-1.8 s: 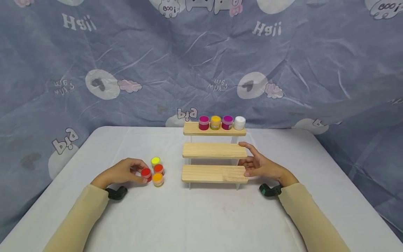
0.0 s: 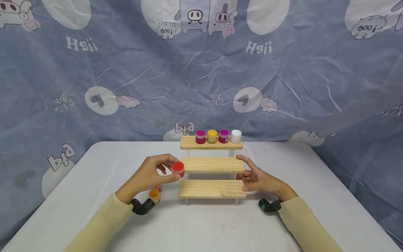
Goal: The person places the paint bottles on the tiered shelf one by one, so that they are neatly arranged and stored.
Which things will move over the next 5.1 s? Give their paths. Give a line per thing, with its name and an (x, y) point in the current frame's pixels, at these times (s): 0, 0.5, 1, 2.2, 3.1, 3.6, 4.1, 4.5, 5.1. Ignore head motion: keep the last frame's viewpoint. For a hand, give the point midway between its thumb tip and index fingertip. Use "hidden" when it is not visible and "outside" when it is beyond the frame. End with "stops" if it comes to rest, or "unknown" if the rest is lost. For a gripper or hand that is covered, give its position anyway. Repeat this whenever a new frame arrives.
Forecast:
red paint bottle: (178, 169) (206, 163) (228, 161) (238, 159) stops
left hand: (185, 172) (213, 166) (235, 162) (232, 163) (176, 167) (158, 163) (154, 174) (159, 176) (155, 173)

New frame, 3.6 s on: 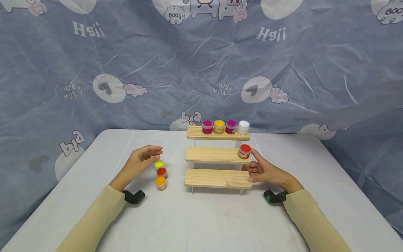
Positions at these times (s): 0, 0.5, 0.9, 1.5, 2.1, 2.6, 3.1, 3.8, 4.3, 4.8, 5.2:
neon yellow paint bottle: (159, 165) (159, 165) (159, 165) (156, 162) (157, 151) (178, 154) (207, 151) (232, 148) stops
left hand: (165, 153) (161, 163) (165, 166) (162, 163) (163, 153) (184, 156) (213, 153) (238, 150) (238, 150) (234, 152) (222, 154)

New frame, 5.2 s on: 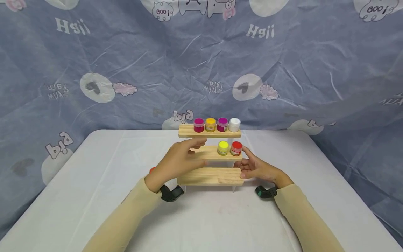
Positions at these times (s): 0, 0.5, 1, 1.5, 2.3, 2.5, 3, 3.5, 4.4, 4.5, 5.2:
orange-red paint bottle: (152, 169) (152, 169) (152, 169) (152, 169) (152, 171) (152, 169) (150, 159) (157, 157) (198, 152) (202, 150) (209, 147)
left hand: (213, 152) (183, 164) (159, 157) (158, 169) (160, 174) (159, 171) (158, 162) (165, 158) (205, 154) (209, 153) (215, 148)

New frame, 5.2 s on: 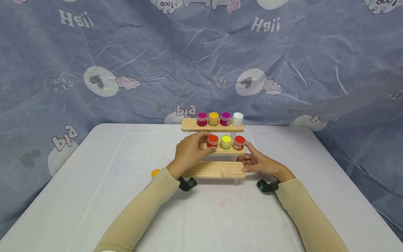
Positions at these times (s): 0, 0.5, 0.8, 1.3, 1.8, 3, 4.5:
orange paint bottle: (156, 174) (156, 174) (156, 174) (156, 174) (156, 174) (157, 175) (187, 146)
left hand: (218, 143) (215, 142) (210, 145) (196, 161) (175, 164) (163, 178) (194, 149)

